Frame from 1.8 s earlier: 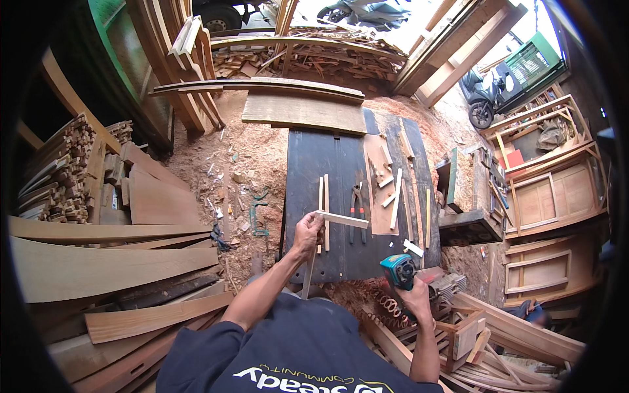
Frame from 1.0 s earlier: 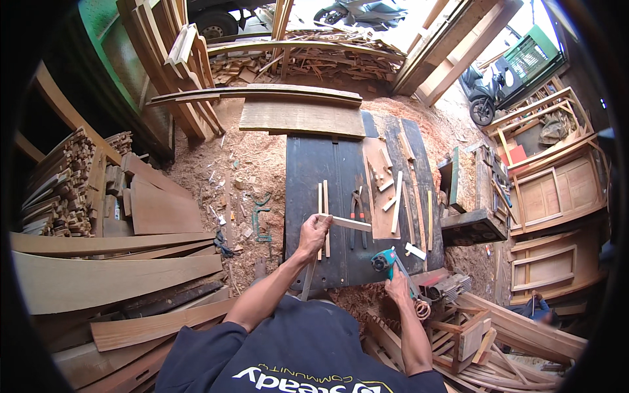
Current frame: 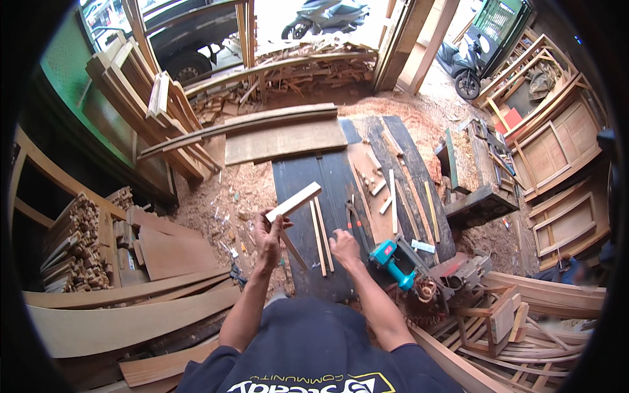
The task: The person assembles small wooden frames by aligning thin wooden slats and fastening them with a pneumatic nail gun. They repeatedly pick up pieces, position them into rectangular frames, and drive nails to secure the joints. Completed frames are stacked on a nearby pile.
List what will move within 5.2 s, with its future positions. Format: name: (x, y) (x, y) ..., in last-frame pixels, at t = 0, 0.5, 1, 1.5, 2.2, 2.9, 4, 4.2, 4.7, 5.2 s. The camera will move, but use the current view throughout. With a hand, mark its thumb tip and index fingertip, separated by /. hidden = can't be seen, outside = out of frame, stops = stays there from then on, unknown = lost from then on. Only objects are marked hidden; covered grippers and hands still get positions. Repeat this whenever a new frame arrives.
wooden slat frame: (291, 206) (314, 203) (322, 195) (323, 196) (313, 197) (325, 205) (320, 206) stops
thin wooden slat: (324, 234) (358, 228) (351, 223) (340, 225) (334, 233) (347, 218) (341, 218) stops
left hand: (277, 214)/(277, 210) (299, 206)/(298, 196) (306, 194)/(306, 185) (306, 194)/(306, 186) (341, 210)/(349, 203) (338, 207)/(347, 204) (335, 209)/(343, 201) (335, 210)/(342, 201) (336, 211)/(340, 204) (334, 210)/(337, 205)
right hand: (332, 238)/(336, 232) (349, 239)/(354, 234) (344, 223)/(349, 217) (341, 216)/(343, 213) (336, 218)/(340, 212) (341, 218)/(338, 214) stops

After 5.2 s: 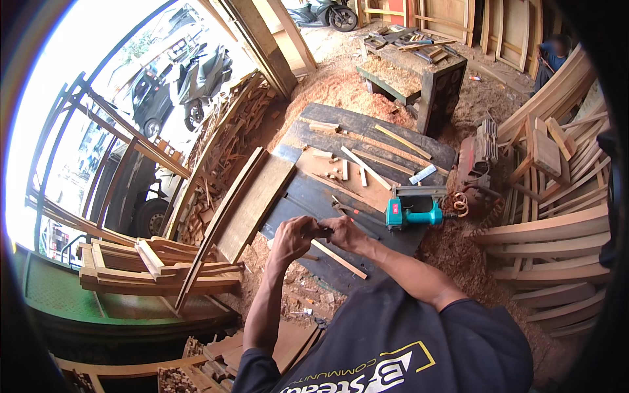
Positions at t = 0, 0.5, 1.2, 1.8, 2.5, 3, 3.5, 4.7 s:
teal pneumatic nail gun: (412, 211) (412, 211) (410, 209) (337, 182) (312, 202) (309, 202) (312, 203) (406, 217)
wooden slat frame: (304, 239) (305, 237) (308, 233) (309, 232) (310, 236) (311, 235) (311, 237) (284, 248)
thin wooden slat: (323, 232) (324, 229) (328, 238) (329, 238) (329, 242) (330, 241) (330, 242) (307, 251)
left hand: (316, 229)/(314, 224) (314, 230)/(312, 225) (316, 232)/(314, 214) (321, 230)/(310, 206) (320, 236)/(313, 230) (323, 234)/(314, 218) (320, 233)/(315, 227) (241, 277)/(253, 277)
right hand: (322, 227)/(319, 226) (319, 232)/(317, 224) (416, 219)/(409, 201) (354, 189)/(351, 176) (330, 203)/(335, 188) (327, 205)/(330, 189) (330, 208)/(332, 191) (416, 227)/(406, 210)

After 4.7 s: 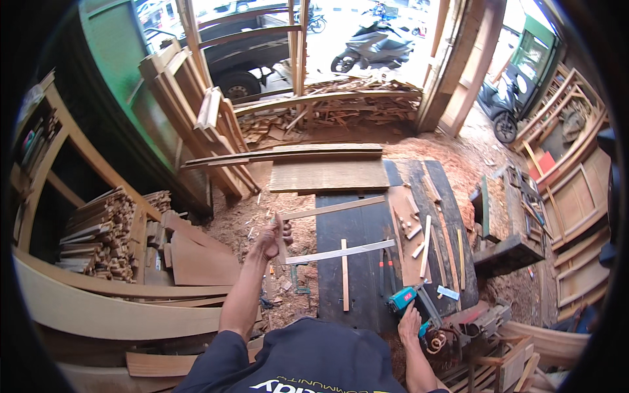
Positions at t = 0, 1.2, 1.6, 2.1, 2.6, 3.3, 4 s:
wooden slat frame: (329, 232) (361, 245) (371, 249) (359, 219) stops
thin wooden slat: (345, 275) (367, 273) (367, 267) (359, 246) (352, 238) stops
left hand: (276, 212)/(283, 222) (368, 244)/(368, 237) (374, 241)/(383, 236) (357, 219)/(374, 213) (347, 218)/(368, 210) (352, 223)/(365, 217) (356, 224)/(365, 215)
right hand: (406, 317)/(415, 301) (372, 285)/(379, 282) (370, 264)/(374, 256) (358, 240)/(358, 234) (361, 229)/(356, 224) stops

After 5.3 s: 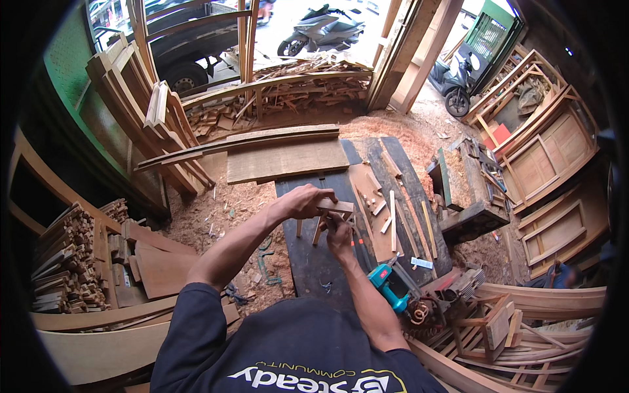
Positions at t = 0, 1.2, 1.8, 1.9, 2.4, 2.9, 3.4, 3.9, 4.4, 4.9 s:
teal pneumatic nail gun: (390, 285) (387, 282) (387, 282) (391, 278) (389, 236) (357, 193) (354, 192) (352, 194) (356, 194) (388, 266)
wooden slat frame: (330, 210) (323, 217) (323, 217) (323, 216) (322, 218) (320, 221) (320, 222) (319, 221) (319, 221) (324, 196)
thin wooden slat: hidden (337, 228) (338, 227) (337, 227) (337, 228) (334, 229) (334, 228) (335, 229) (335, 229) (339, 205)
thin wooden slat: (318, 231) (319, 228) (319, 228) (319, 228) (318, 229) (317, 231) (317, 230) (317, 230) (317, 229) (322, 208)
left hand: (322, 212)/(333, 200) (322, 214)/(334, 202) (323, 211)/(336, 199) (322, 211)/(335, 199) (323, 212)/(336, 201) (328, 212)/(326, 206) (324, 214)/(324, 207) (323, 214)/(325, 207) (324, 215)/(328, 207) (326, 188)/(329, 173)
right hand: (328, 217)/(324, 213) (377, 289)/(388, 276) (386, 294)/(395, 275) (388, 288)/(397, 272) (391, 256)/(400, 254) (361, 212)/(374, 207) (358, 212)/(368, 206) (358, 213)/(367, 205) (362, 216)/(372, 209) (392, 278)/(394, 265)

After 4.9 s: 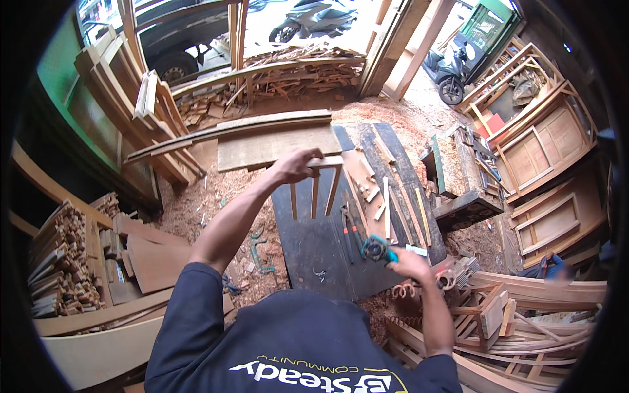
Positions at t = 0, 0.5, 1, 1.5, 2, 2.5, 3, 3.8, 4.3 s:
teal pneumatic nail gun: (382, 253) (381, 270) stops
wooden slat frame: (316, 183) (309, 192) (308, 224) (312, 226) (313, 229) (311, 228) (319, 227) stops
thin wooden slat: (332, 192) (319, 210) (326, 224) (330, 223) (330, 220) (329, 223) (346, 227) (337, 225) (336, 229)
thin wooden slat: (314, 196) (310, 190) (309, 220) (313, 221) (314, 223) (312, 223) (318, 226) (313, 223) (313, 225)
left hand: (319, 175)/(321, 159) (270, 209)/(267, 208) (302, 252)/(305, 253) (291, 246)/(287, 241) (296, 245)/(289, 244) (300, 231)/(292, 228) (301, 228)/(299, 225) (298, 222)/(297, 218) (298, 223)/(294, 208)
right hand: (387, 266)/(389, 253) (374, 285)/(383, 266) (358, 269)/(363, 254) (323, 241)/(327, 238) (309, 224)/(319, 226) (323, 224)/(334, 219) (339, 229)/(345, 227) (332, 232)/(336, 226) (386, 197)/(389, 195)

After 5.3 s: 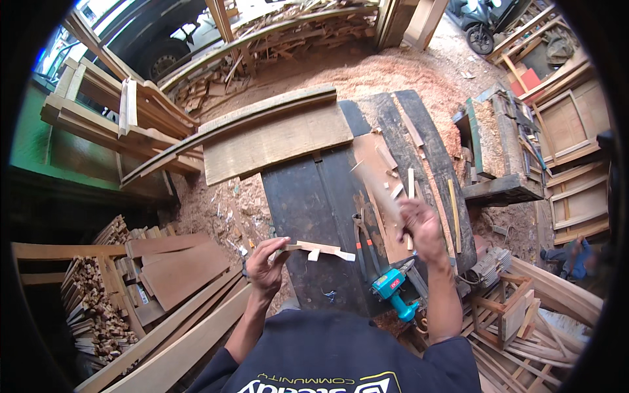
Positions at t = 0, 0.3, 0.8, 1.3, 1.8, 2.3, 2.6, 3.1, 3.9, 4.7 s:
teal pneumatic nail gun: (397, 290) (397, 290) (397, 290) (397, 290) (397, 290) (397, 290) (397, 290) (398, 286) (408, 280) (399, 265)
wooden slat frame: (314, 252) (314, 255) (313, 263) (315, 258) (327, 266) (328, 267) (327, 270) stops
thin wooden slat: (345, 255) (339, 258) (337, 268) (340, 265) (344, 271) (345, 272) (344, 272) (342, 274) stops
thin wooden slat: (314, 253) (315, 253) (312, 262) (313, 260) (318, 269) (320, 271) (319, 273) hidden hidden hidden
short wooden crosspiece: (379, 192) (322, 238) (323, 240) (322, 238) (330, 243) (329, 243) (327, 244) (324, 250) (325, 245) (324, 244)
left hand: (289, 251)/(284, 241) (294, 244)/(283, 223) (301, 251)/(290, 221) (300, 243)/(293, 224) (342, 262)/(341, 243) (339, 259)/(338, 242) (342, 262)/(337, 245) stops
right hand: (403, 211)/(396, 202) (352, 238)/(345, 237) (353, 238)/(351, 239) (346, 257)/(350, 237) (348, 254)/(358, 233) (343, 256)/(362, 233) (350, 258)/(371, 236) (386, 298)/(398, 290) (399, 313)/(420, 288) (394, 296)/(412, 274)

